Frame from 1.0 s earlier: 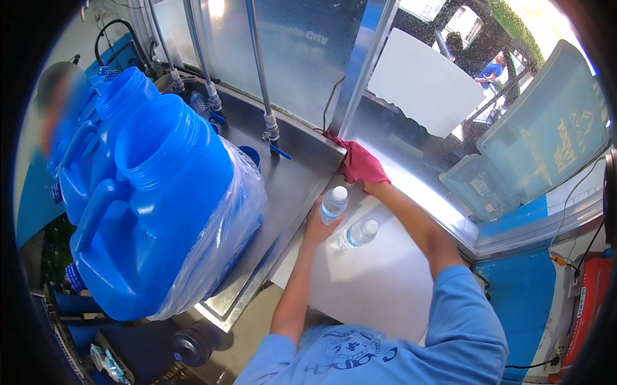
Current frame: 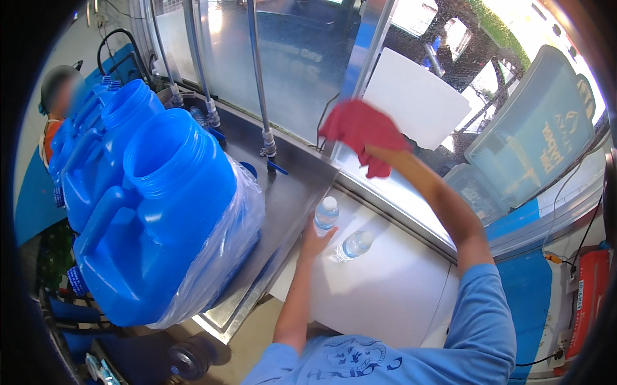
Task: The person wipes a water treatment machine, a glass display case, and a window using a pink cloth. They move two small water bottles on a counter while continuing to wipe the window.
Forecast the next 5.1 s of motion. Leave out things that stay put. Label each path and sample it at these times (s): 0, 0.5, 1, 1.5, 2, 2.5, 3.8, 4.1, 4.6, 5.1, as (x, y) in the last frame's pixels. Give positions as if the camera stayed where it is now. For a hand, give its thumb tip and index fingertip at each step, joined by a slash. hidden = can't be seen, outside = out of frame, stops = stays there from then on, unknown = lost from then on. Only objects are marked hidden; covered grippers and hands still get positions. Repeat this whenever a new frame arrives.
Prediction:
pink cloth: (362, 132) (352, 128) (381, 78) (362, 115) (349, 158) (347, 172) (435, 236) (463, 248) (432, 203) (489, 244)
small water bottle: (326, 216) (327, 219) (327, 217) (328, 217) (327, 219) (325, 220) (307, 210) (302, 205) (295, 203) (295, 201)
left hand: (337, 229)/(320, 210) (336, 231)/(321, 213) (337, 230)/(322, 209) (339, 230)/(322, 209) (339, 233)/(322, 211) (335, 233)/(320, 213) (317, 222)/(304, 208) (312, 219)/(302, 206) (305, 230)/(296, 213) (285, 297)/(264, 281)
right hand: (370, 125)/(371, 135) (352, 125)/(352, 131) (380, 99)/(379, 100) (350, 107)/(347, 104) (332, 154)/(324, 151) (334, 174)/(332, 173) (429, 245)/(429, 236) (461, 248)/(461, 243) (425, 215)/(420, 210) (484, 242)/(488, 233)

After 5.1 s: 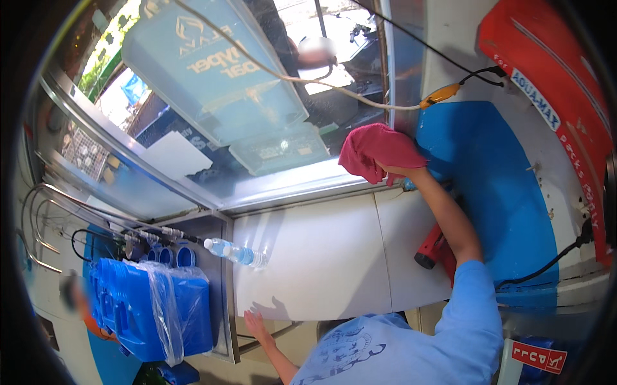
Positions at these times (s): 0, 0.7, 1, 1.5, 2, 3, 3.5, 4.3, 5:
pink cloth: (378, 151) (325, 84) (385, 94) (392, 159) (395, 28) (415, 202) hidden outside hidden
small water bottle: (220, 247) (219, 246) (218, 247) (216, 244) (217, 221) (219, 216) stops
small water bottle: (247, 256) (243, 256) (241, 255) (237, 247) (233, 224) (237, 215) stops
left hand: (260, 313)/(245, 309) (263, 258)/(227, 256) (259, 254)/(223, 253) (256, 247)/(224, 251) (251, 224)/(225, 230) (264, 266)/(247, 258) stops
right hand: (370, 155)/(365, 143) (316, 90)/(321, 60) (358, 101)/(376, 83) (376, 158)/(385, 139) (360, 30)/(372, 20) (391, 215)/(423, 177) unknown

